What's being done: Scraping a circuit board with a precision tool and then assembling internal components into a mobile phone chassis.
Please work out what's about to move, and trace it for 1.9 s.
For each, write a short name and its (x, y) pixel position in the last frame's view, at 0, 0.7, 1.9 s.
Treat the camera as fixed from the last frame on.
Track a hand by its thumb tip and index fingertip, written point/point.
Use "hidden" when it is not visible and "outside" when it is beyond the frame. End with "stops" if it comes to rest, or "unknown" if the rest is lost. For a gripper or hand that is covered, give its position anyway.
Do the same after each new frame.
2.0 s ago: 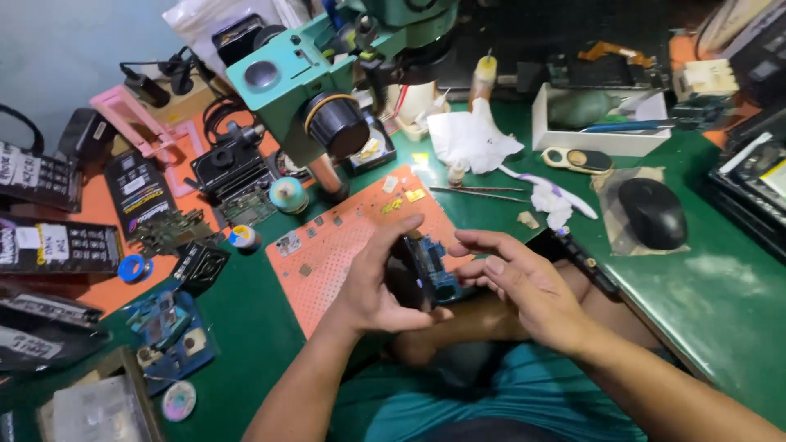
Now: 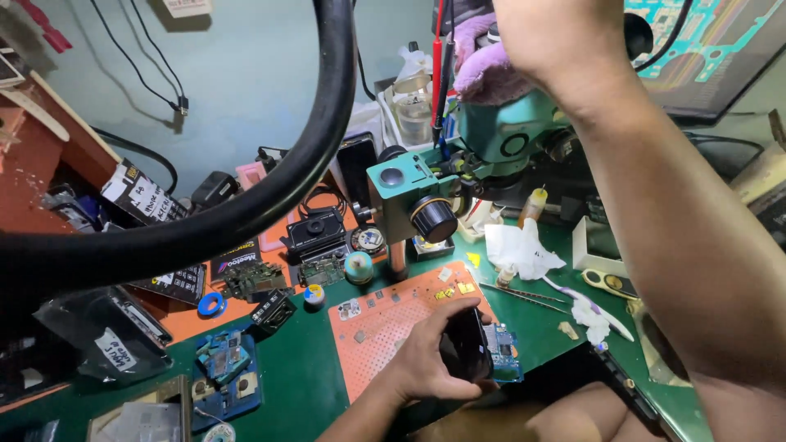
red and black test leads: (441, 68) (442, 41) outside
left hand: (484, 388)/(479, 300) (476, 399)/(478, 310) (482, 398)/(479, 316)

